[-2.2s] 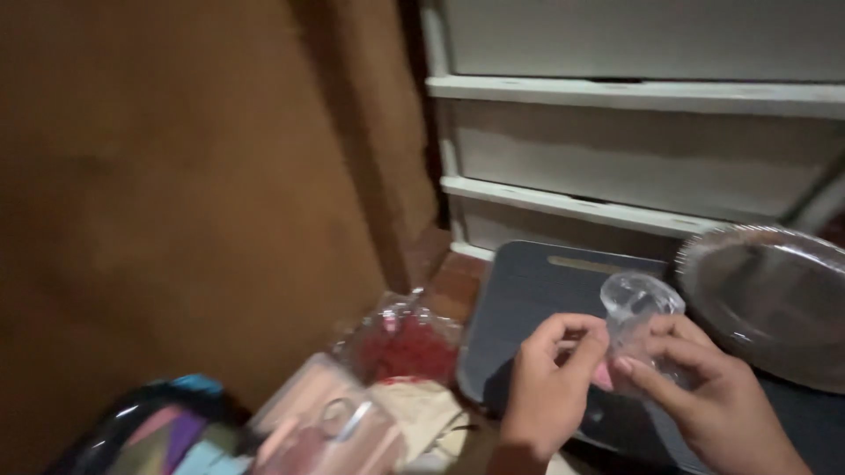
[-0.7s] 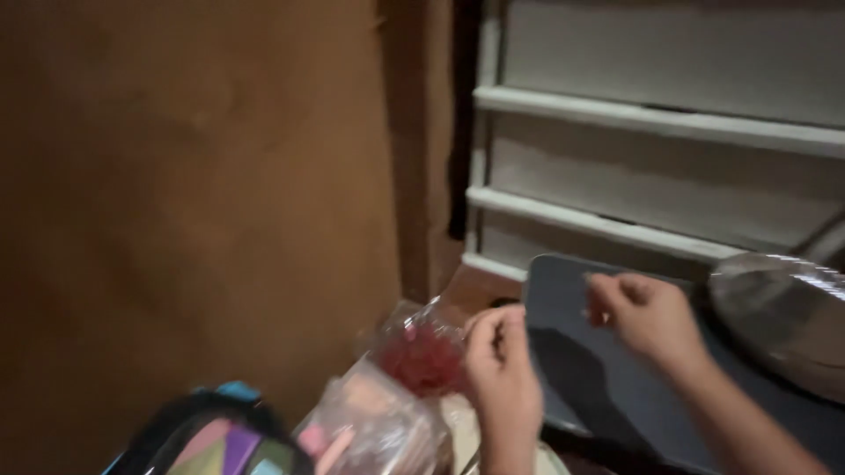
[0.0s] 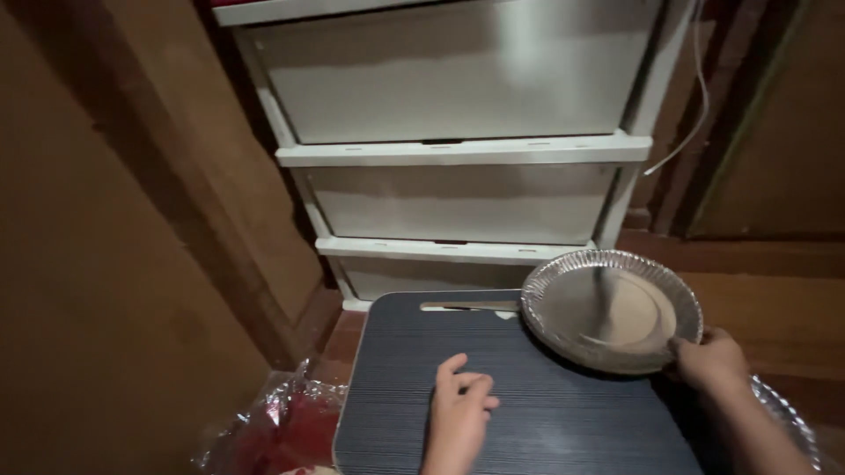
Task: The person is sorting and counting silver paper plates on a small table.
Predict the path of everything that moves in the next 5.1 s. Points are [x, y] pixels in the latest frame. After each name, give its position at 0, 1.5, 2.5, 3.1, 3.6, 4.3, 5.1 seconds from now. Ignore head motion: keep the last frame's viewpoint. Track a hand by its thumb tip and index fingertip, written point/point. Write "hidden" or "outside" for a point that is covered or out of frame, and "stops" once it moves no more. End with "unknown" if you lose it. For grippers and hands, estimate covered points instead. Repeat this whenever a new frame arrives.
stack of silver paper plates: [611, 313] [518, 362] stops
left hand: [485, 378]/[463, 359] [478, 381]/[476, 375] [483, 393]/[478, 381] stops
right hand: [673, 343]/[704, 344] [603, 383]/[606, 367] [600, 383]/[600, 368] stops

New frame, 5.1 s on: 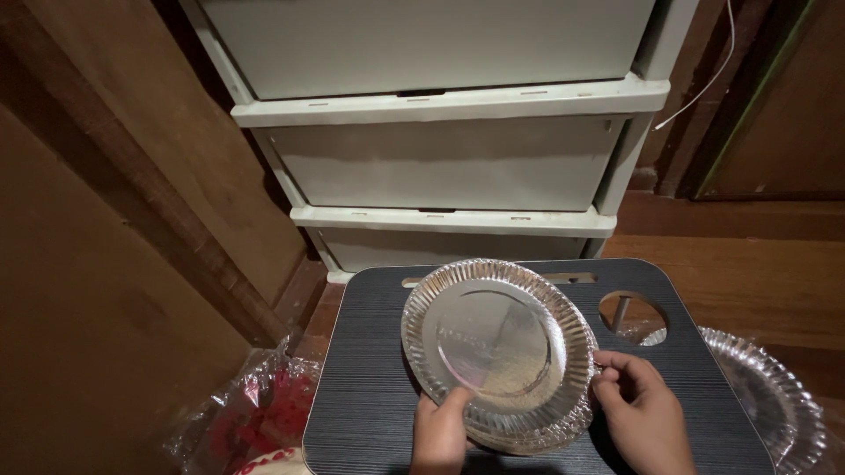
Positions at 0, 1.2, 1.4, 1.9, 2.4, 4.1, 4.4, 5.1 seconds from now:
clear plastic bag with red print: [252, 416] [252, 416] [252, 416] [252, 416] [252, 416] [269, 397] [283, 398] [275, 399]
stack of silver paper plates: [499, 356] [499, 357] [498, 356] [499, 355] [506, 352] [603, 310] [610, 310] [619, 310]
left hand: [466, 385]/[463, 378] [466, 386]/[467, 378] [465, 386]/[466, 374] [464, 385]/[467, 375] [476, 393]/[473, 376] [257, 363]/[230, 362] [258, 380]/[245, 368] [252, 391]/[252, 394]
right hand: [599, 375]/[596, 359] [599, 374]/[596, 357] [599, 373]/[597, 358] [601, 371]/[596, 361] [593, 367]/[591, 371] [667, 333]/[665, 340] unknown

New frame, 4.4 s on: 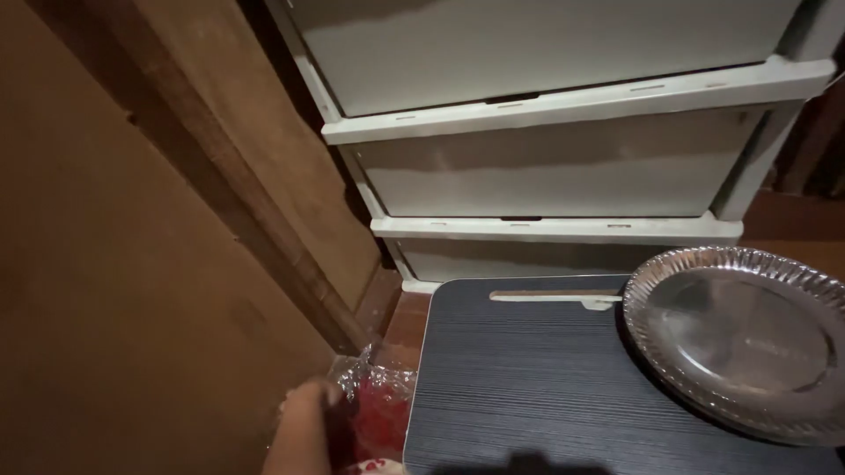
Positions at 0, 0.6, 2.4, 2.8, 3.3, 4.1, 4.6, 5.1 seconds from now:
clear plastic bag with red print: [370, 412] [357, 411] hidden [352, 383] [481, 354] [533, 346] [513, 353] [539, 389]
stack of silver paper plates: [718, 334] [719, 333] [742, 334] [740, 331] [769, 339] stops
silver paper plate: hidden hidden hidden [724, 319] [757, 323] [779, 308] [715, 336] [655, 347]
left hand: [344, 392]/[330, 380] [334, 402]/[333, 405] unknown

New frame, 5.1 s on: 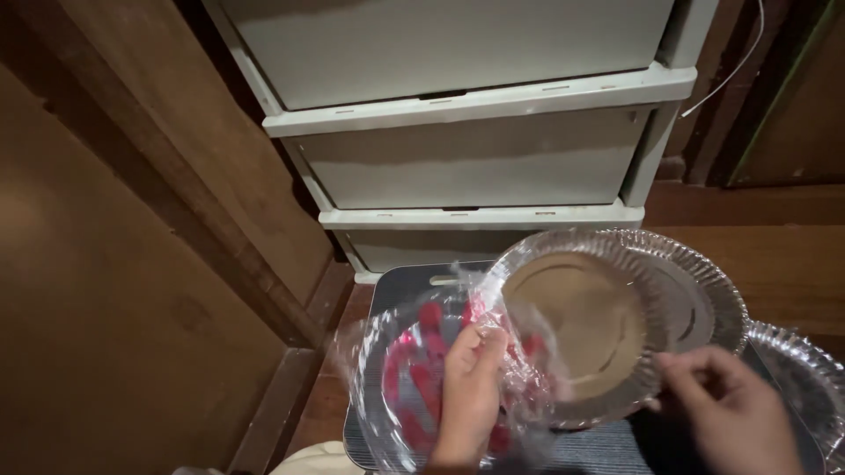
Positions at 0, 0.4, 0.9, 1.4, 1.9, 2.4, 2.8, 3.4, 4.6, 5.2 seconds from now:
clear plastic bag with red print: [436, 372] [439, 372] [435, 372] [436, 376] [438, 376] [438, 376] [439, 376] [441, 376] [443, 376] [452, 375]
silver paper plate: [570, 327] [535, 351] [492, 353] [476, 372] [463, 381] [461, 381] [461, 381] [458, 380] hidden hidden
silver paper plate: [650, 306] [650, 306] [650, 306] [650, 306] [650, 306] [646, 316] [644, 316] [604, 321] [489, 370] [472, 378]
left hand: [498, 335]/[508, 333] [496, 333]/[505, 317] [492, 333]/[503, 331] [490, 334]/[500, 335] [478, 335]/[490, 340] [476, 335]/[485, 340] [475, 334]/[485, 338] [489, 334]/[500, 316] [492, 335]/[503, 312] [506, 341]/[515, 311]
right hand: [670, 366]/[667, 373] [589, 423]/[601, 437] [585, 409]/[576, 394] [576, 419]/[569, 390] [710, 356]/[760, 359] [742, 357]/[758, 356] [744, 356]/[761, 355] [709, 357]/[712, 348] [585, 405]/[582, 391] [561, 421]/[561, 403]

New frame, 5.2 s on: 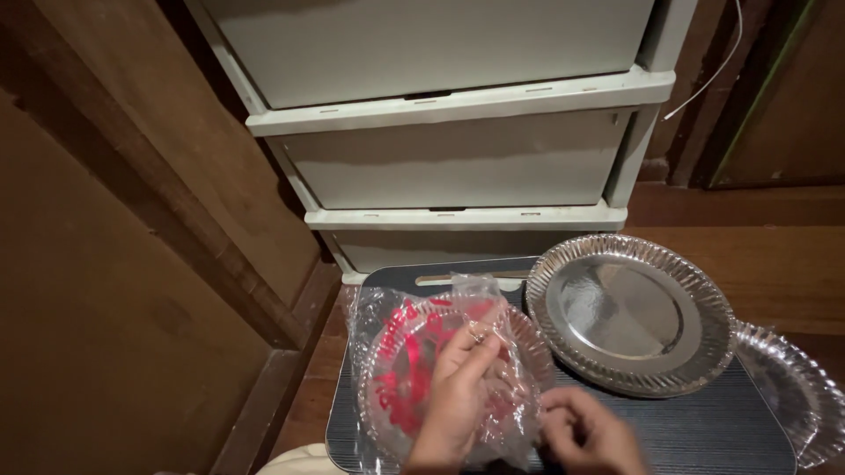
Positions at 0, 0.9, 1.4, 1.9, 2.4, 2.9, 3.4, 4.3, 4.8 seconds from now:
silver paper plate: [630, 313] [639, 319] [656, 315] [582, 348] [513, 355] [492, 352] [465, 364] [446, 373] [446, 373]
silver paper plate: hidden hidden hidden [642, 318] [642, 318] [642, 318] [642, 318] [638, 323] [682, 319]
left hand: [492, 340]/[501, 310] [464, 355]/[463, 343] [457, 350]/[459, 324] [473, 347]/[468, 305] [490, 358]/[474, 305] [493, 360]/[471, 305] [495, 360]/[474, 302] [482, 358]/[457, 302] [481, 356]/[458, 301]
right hand: [547, 419]/[547, 401] [712, 356]/[768, 353] [762, 334]/[765, 349] [683, 353]/[679, 351] [592, 394]/[590, 391] [543, 419]/[543, 400] [559, 403]/[566, 374] [701, 363]/[762, 355] [790, 340]/[805, 344]

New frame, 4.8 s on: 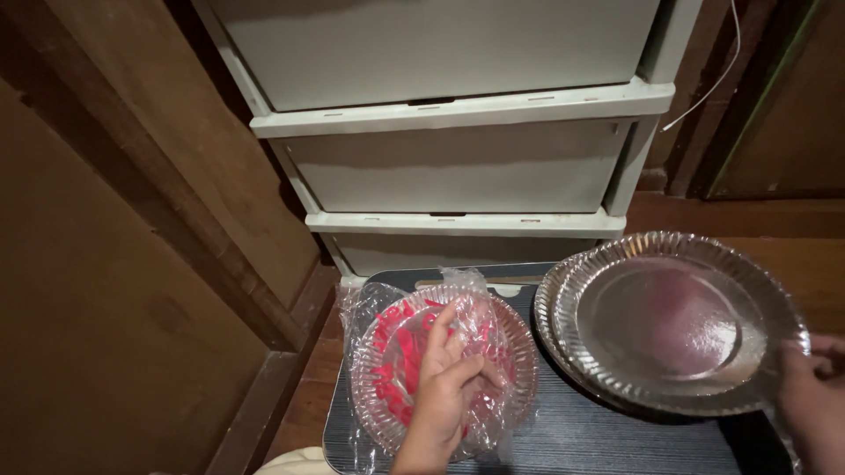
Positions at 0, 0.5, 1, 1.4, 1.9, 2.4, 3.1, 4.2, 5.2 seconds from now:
silver paper plate: [679, 323] [590, 345] [523, 354] [521, 355] [511, 353] [488, 356] [484, 360] [440, 367] [441, 373]
right hand: [785, 345]/[799, 350] [674, 351]/[688, 348] [608, 376]/[617, 360] [605, 376]/[605, 368] [592, 385]/[589, 368] [541, 417]/[541, 406] [567, 400]/[563, 387] [533, 421]/[533, 394] [753, 367]/[777, 365]

